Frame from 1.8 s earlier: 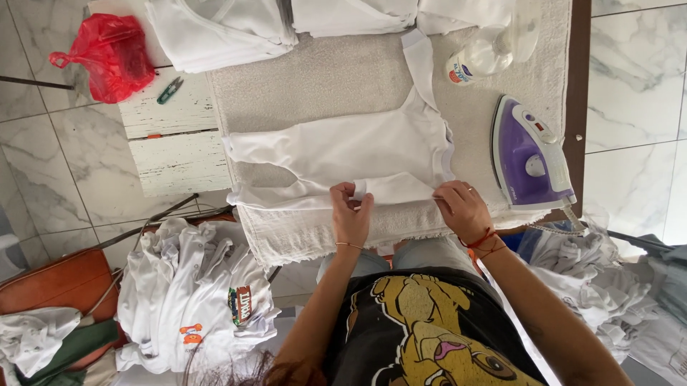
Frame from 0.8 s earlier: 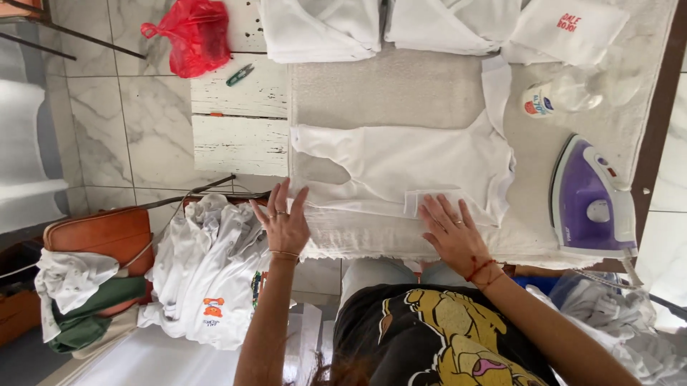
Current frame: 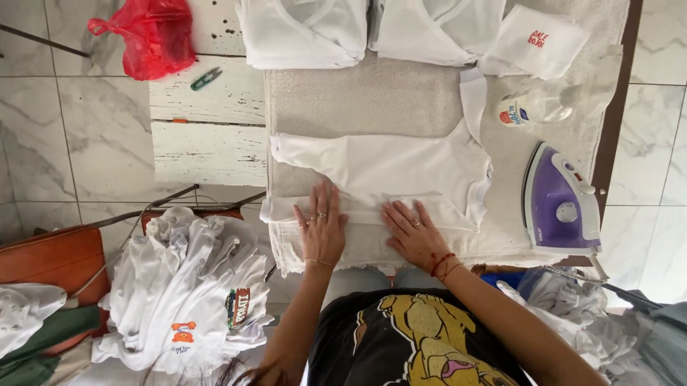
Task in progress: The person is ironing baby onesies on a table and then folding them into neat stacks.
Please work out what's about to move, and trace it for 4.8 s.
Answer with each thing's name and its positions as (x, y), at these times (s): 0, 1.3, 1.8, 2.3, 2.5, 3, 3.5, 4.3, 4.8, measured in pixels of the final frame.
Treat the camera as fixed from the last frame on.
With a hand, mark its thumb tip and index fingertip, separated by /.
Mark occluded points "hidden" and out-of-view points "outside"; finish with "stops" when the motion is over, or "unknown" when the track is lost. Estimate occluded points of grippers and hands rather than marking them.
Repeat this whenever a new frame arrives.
white baby onesie with bear print: (386, 177) (387, 186) (379, 188) (382, 188) (382, 191) (372, 192) (370, 190) (373, 191) (358, 194)
left hand: (339, 210)/(329, 184) (293, 163)/(303, 159) (451, 164)/(469, 147) (460, 223)/(464, 218) (447, 213)/(456, 208) (431, 214)/(443, 209) (415, 179)/(393, 156) (437, 192)/(426, 164) (384, 199)/(373, 176)
right hand: (384, 238)/(379, 211) (473, 178)/(482, 178) (480, 172)/(478, 170) (489, 184)/(468, 177) (489, 180)/(467, 168) (476, 171)/(477, 174) (461, 173)/(466, 172) (436, 190)/(433, 164) (405, 207)/(397, 184)

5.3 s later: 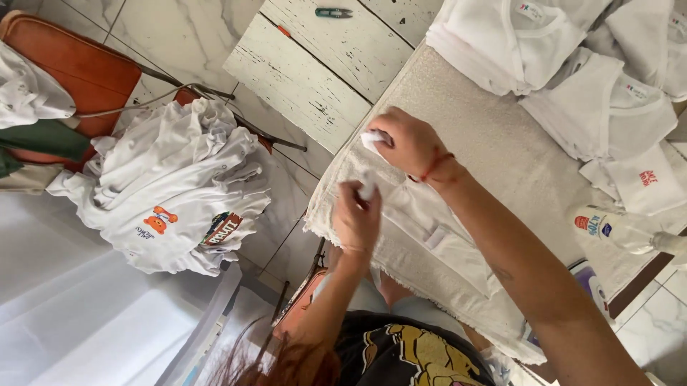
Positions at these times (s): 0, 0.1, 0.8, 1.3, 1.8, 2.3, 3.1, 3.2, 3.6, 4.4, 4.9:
white baby onesie with bear print: (424, 220) (455, 237) (477, 228) (467, 230) (477, 236) (495, 264) (501, 245) (496, 255) (489, 252) (685, 334) (684, 239)
left hand: (381, 191)/(367, 191) (423, 226)/(415, 225) (439, 188)/(418, 184) (451, 172)/(429, 174) (456, 189)/(433, 187) (509, 279)/(519, 261) (534, 297)/(536, 298) (502, 290)/(512, 287) (487, 253)/(474, 249) outside outside
right hand: (379, 143)/(373, 131) (422, 167)/(418, 161) (441, 220)/(448, 195) (479, 225)/(486, 216) (451, 224)/(465, 200) (546, 264)/(544, 256) (563, 271)/(548, 268) (548, 275)/(539, 273) (542, 265)/(531, 270) outside outside

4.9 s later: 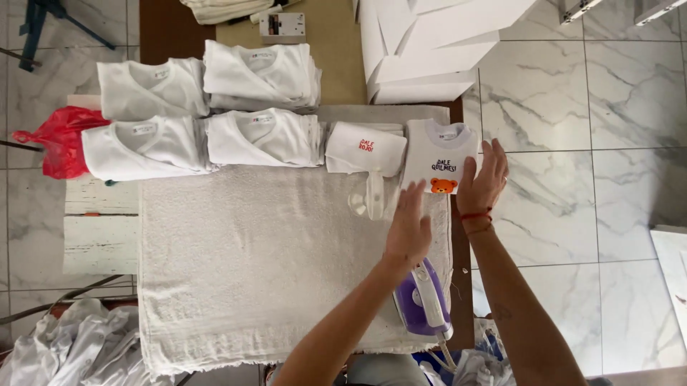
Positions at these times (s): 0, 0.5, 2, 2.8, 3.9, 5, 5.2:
white baby onesie with bear print: (70, 359) (70, 359) outside outside hidden outside (113, 344)
left hand: (419, 219)/(419, 182) (225, 349)/(223, 330) outside outside outside (2, 314)/(46, 264) (139, 324)/(132, 304)
right hand: (466, 160)/(478, 144) (400, 257)/(389, 241) outside outside outside/(236, 351) (347, 288)/(333, 286) (359, 317)/(345, 326)

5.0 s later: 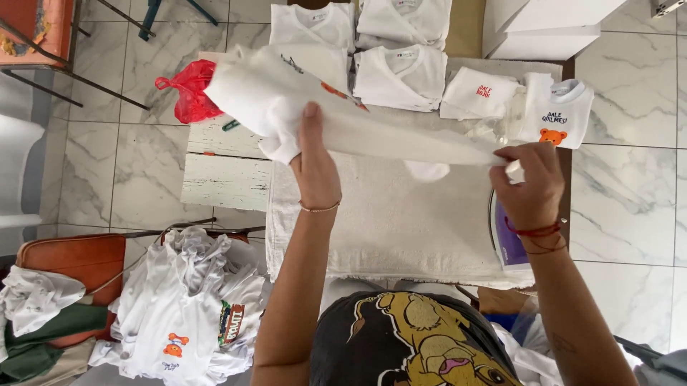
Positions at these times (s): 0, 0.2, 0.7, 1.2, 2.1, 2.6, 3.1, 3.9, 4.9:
white baby onesie with bear print: (338, 118) (366, 153) (362, 203) (364, 206) (356, 203) (353, 203) (353, 202) (361, 202) (346, 193)
purple and white steam iron: (511, 234) (511, 234) (511, 234) (492, 233) (399, 241) (306, 229) (395, 240) (380, 192) (306, 193)
left hand: (310, 109)/(301, 103) (308, 195)/(301, 181) (287, 261)/(267, 272) (309, 204)/(298, 209) (287, 242)/(279, 251) (274, 253)/(272, 259) (295, 193)/(291, 189) (331, 169)/(325, 159) (278, 207)/(264, 206)
right hand: (505, 161)/(498, 154) (504, 196)/(493, 200) (500, 228)/(508, 222) (474, 227)/(488, 206) (379, 246)/(378, 231) (288, 238)/(285, 223) (376, 234)/(384, 219) (374, 182)/(390, 165) (295, 195)/(285, 177)

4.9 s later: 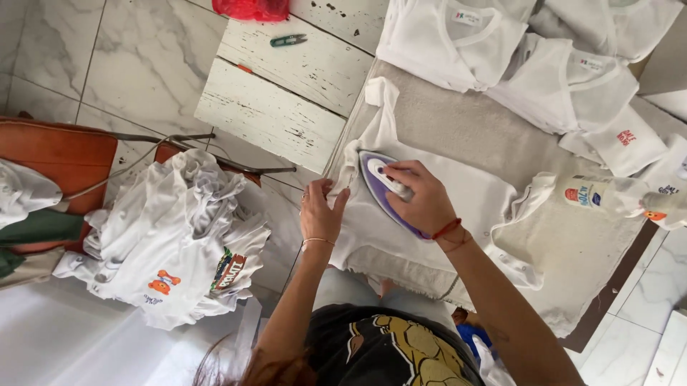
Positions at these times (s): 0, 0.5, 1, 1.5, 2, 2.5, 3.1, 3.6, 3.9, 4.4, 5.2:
white baby onesie with bear print: (429, 198) (419, 200) (422, 201) (435, 213) (431, 207) (438, 210) (434, 211) (427, 218) (431, 218) (425, 221) (425, 221)
purple and white steam iron: (397, 191) (430, 240) (432, 245) (546, 343) (619, 284) (636, 271) (645, 274) (645, 274) (645, 274) (645, 274) (517, 232)
left hand: (348, 189)/(330, 181) (336, 188)/(328, 188) (333, 183)/(327, 187) (353, 200)/(349, 190) (540, 215)/(524, 199) (554, 266)/(579, 261) (545, 313)/(540, 299) (506, 231)/(509, 225) (522, 243)/(531, 223) (550, 294)/(578, 260) (467, 281)/(471, 278)
right hand: (390, 193)/(386, 168) (428, 233)/(443, 212) (428, 241)/(439, 221) (549, 337)/(562, 320) (628, 275)/(643, 258) (647, 266)/(658, 248) (569, 238)/(577, 246) (574, 255)/(575, 265) (586, 265)/(593, 261) (610, 276)/(609, 270) (503, 237)/(503, 215)

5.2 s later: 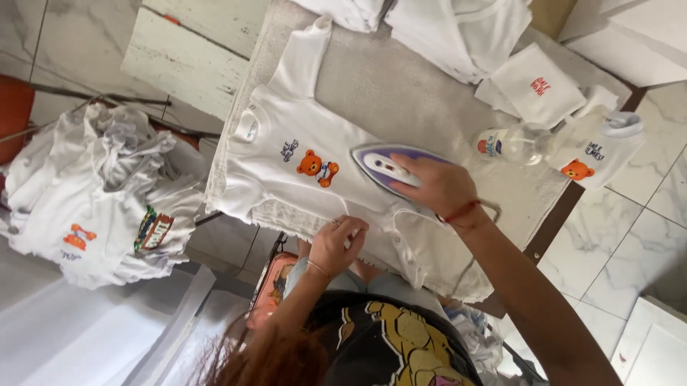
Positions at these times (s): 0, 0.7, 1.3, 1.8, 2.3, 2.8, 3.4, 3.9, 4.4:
white baby onesie with bear print: (338, 177) (338, 177) (347, 177) (363, 190) (375, 211) (372, 145) (439, 193) (273, 30) (373, 167)
purple and white steam iron: (403, 174) (371, 159) (422, 183) (479, 198) (497, 255) stops
left hand: (363, 232)/(367, 228) (285, 182)/(288, 180) (280, 94)/(261, 91) (320, 148)/(310, 149) (289, 227)/(306, 193) (135, 139)/(144, 137) (357, 195)/(397, 91) (100, 188)/(13, 176) (384, 306)/(402, 275)
right hand: (392, 181)/(390, 156) (366, 164)/(367, 134) (420, 189)/(431, 157) (461, 189)/(474, 159) (416, 212)/(410, 190) (583, 42)/(596, 43) unknown

